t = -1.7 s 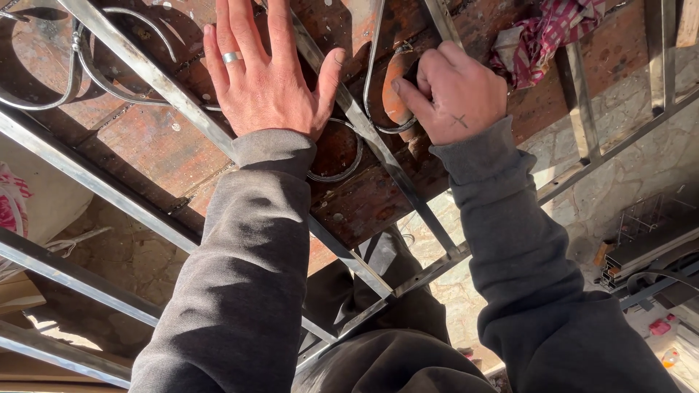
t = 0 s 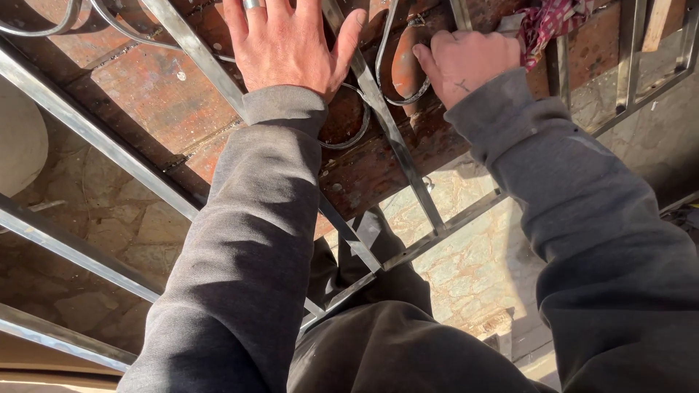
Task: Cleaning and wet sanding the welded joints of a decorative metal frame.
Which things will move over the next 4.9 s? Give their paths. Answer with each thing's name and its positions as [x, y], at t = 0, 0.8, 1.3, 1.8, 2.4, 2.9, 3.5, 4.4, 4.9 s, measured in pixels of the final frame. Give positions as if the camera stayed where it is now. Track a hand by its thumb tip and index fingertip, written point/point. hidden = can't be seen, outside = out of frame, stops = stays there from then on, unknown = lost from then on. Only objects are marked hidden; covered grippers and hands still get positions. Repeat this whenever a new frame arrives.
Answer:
small dark piece of sandpaper: hidden [422, 51] [420, 51] [406, 63] [405, 126] [410, 111] [418, 110] [411, 106] [412, 69]
right hand: [415, 50]/[440, 56] [416, 62]/[429, 84] [415, 57]/[442, 81] [402, 70]/[421, 104] [505, 126]/[478, 121] [544, 137]/[556, 100] [524, 156]/[534, 112] stops

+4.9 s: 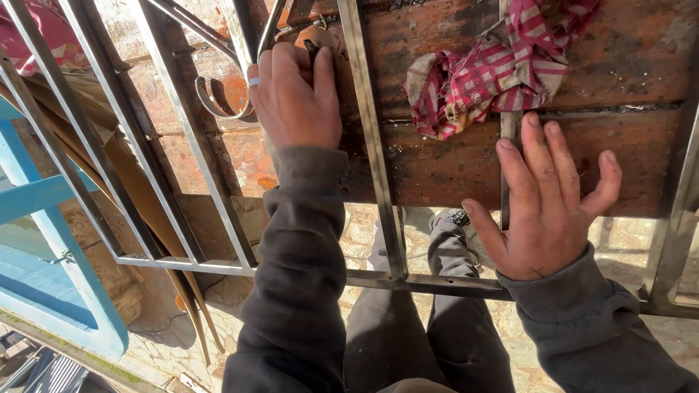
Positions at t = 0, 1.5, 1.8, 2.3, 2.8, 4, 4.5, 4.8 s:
small dark piece of sandpaper: [310, 52] [303, 85] [294, 106] hidden hidden [282, 132] [295, 104] [211, 130]
left hand: [325, 66]/[308, 77] [310, 99]/[297, 78] [302, 94]/[288, 96] [304, 133]/[296, 124] [297, 148]/[292, 145] [274, 141]/[266, 134] [287, 127]/[275, 112] [241, 146]/[223, 139]
right hand: [465, 203]/[508, 146] [476, 200]/[505, 151] [476, 209]/[505, 164] [489, 201]/[567, 176] [470, 202]/[542, 172] [487, 206]/[544, 178] [508, 200]/[517, 192] [514, 207]/[522, 194]

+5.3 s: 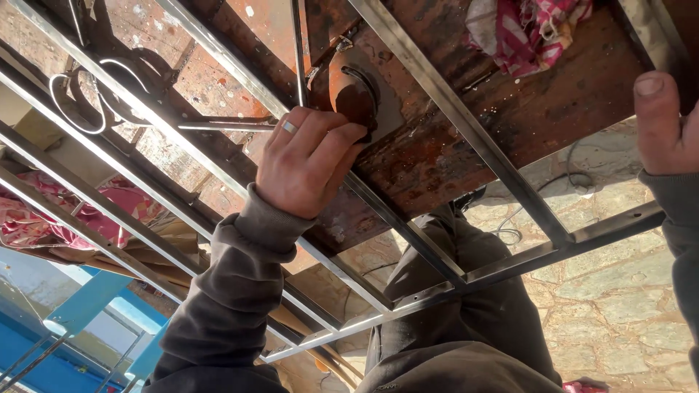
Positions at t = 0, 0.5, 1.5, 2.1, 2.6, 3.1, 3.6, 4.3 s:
small dark piece of sandpaper: [366, 134] hidden hidden [325, 55] [327, 58] [328, 61] [332, 62] [330, 75]
left hand: [356, 144]/[361, 129] [330, 129]/[339, 106] [331, 60]/[323, 35] [330, 83]/[343, 60] [329, 69]/[325, 51] [336, 80]/[341, 57] [338, 88]/[349, 67] [331, 97]/[345, 74]
right hand: [635, 101]/[655, 69] [625, 127]/[638, 119] [621, 72]/outside [617, 66]/outside [620, 62]/outside [615, 70]/outside [615, 67]/outside [610, 65]/outside

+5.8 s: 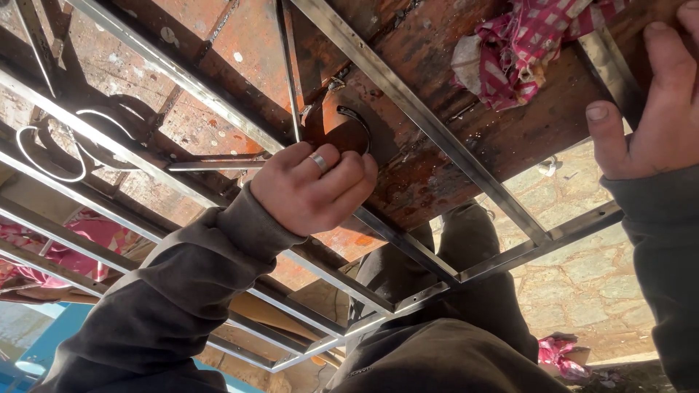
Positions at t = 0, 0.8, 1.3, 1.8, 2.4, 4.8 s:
small dark piece of sandpaper: hidden [320, 187] [274, 148] [279, 144] [290, 143] hidden
left hand: [355, 166]/[365, 159] [198, 239]/[160, 235] [165, 179]/[115, 162] [179, 168]/[142, 152] [196, 164]/[161, 149] [237, 156]/[211, 130]
right hand: [595, 108]/[653, 31] [313, 191]/[324, 180] [270, 139]/[288, 145] [278, 134]/[290, 139] [296, 137]/[302, 140] unknown

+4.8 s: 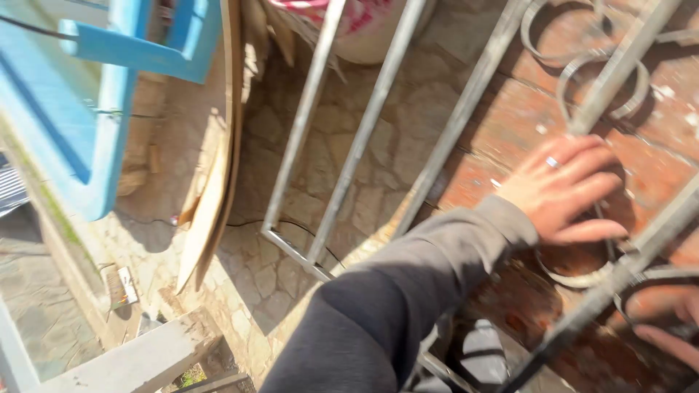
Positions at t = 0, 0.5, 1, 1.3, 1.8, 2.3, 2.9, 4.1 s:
left hand: [614, 232]/[604, 180] [599, 261]/[595, 222] [656, 249]/[666, 196] [659, 297]/outside [652, 302]/outside outside outside outside

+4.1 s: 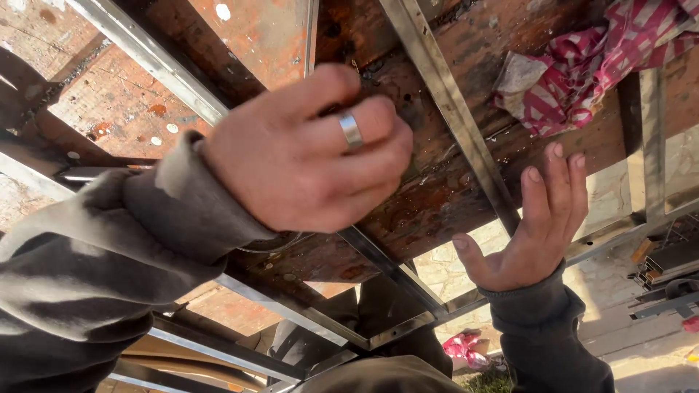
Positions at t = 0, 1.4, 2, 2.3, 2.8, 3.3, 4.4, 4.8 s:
pink and white checkered rag: [590, 68] [590, 68] [590, 68] [590, 68] [590, 68] [590, 68] [564, 83] [395, 67]
small dark piece of sandpaper: hidden hidden hidden hidden hidden [364, 113] [257, 264] [215, 271]
left hand: [357, 181]/[383, 150] [326, 198]/[348, 168] [322, 186]/[368, 148] [326, 178]/[376, 140] [331, 181]/[362, 143] [341, 185]/[347, 156] [247, 291]/[249, 288] [211, 300]/[196, 291]
right hand: [460, 226]/[532, 165] [443, 224]/[505, 158] [439, 219]/[500, 152] [442, 220]/[500, 154] [437, 218]/[498, 152] [440, 222]/[500, 152] [535, 155]/[534, 125] [386, 123]/[377, 107]

